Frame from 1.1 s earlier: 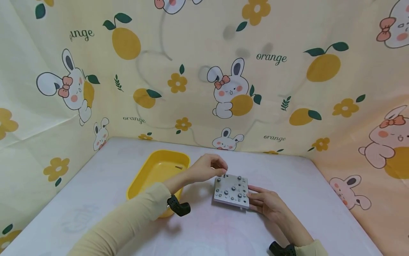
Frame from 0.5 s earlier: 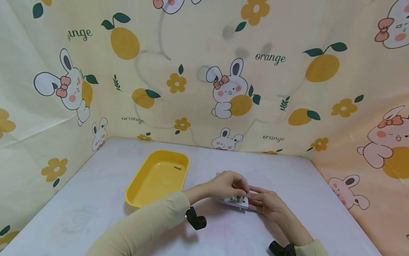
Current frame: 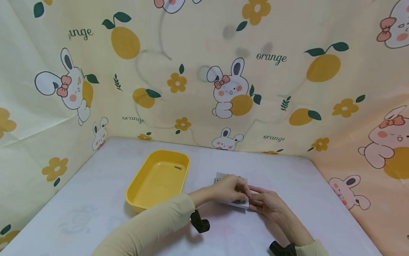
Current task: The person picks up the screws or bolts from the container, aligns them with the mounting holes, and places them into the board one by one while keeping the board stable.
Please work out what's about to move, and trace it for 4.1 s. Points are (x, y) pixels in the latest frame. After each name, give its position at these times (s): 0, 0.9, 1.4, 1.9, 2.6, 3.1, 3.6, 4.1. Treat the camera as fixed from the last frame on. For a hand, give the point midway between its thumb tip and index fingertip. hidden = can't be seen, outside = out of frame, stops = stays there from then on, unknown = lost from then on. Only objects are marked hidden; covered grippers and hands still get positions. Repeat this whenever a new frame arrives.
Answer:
small dark metal screw: (178, 168) (178, 168) (178, 168) (178, 168) hidden hidden hidden (192, 157)
left hand: (252, 197) (250, 200) (225, 167) (187, 160) (183, 172) (182, 174) (181, 170) (203, 154)

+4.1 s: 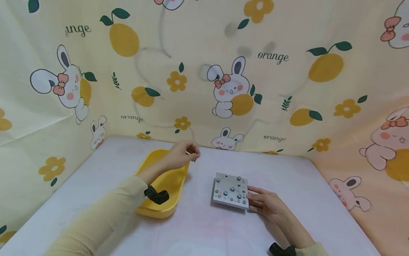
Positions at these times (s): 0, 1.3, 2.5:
small dark metal screw: (192, 157) (244, 188) hidden
left hand: (203, 154) (250, 184) (249, 188)

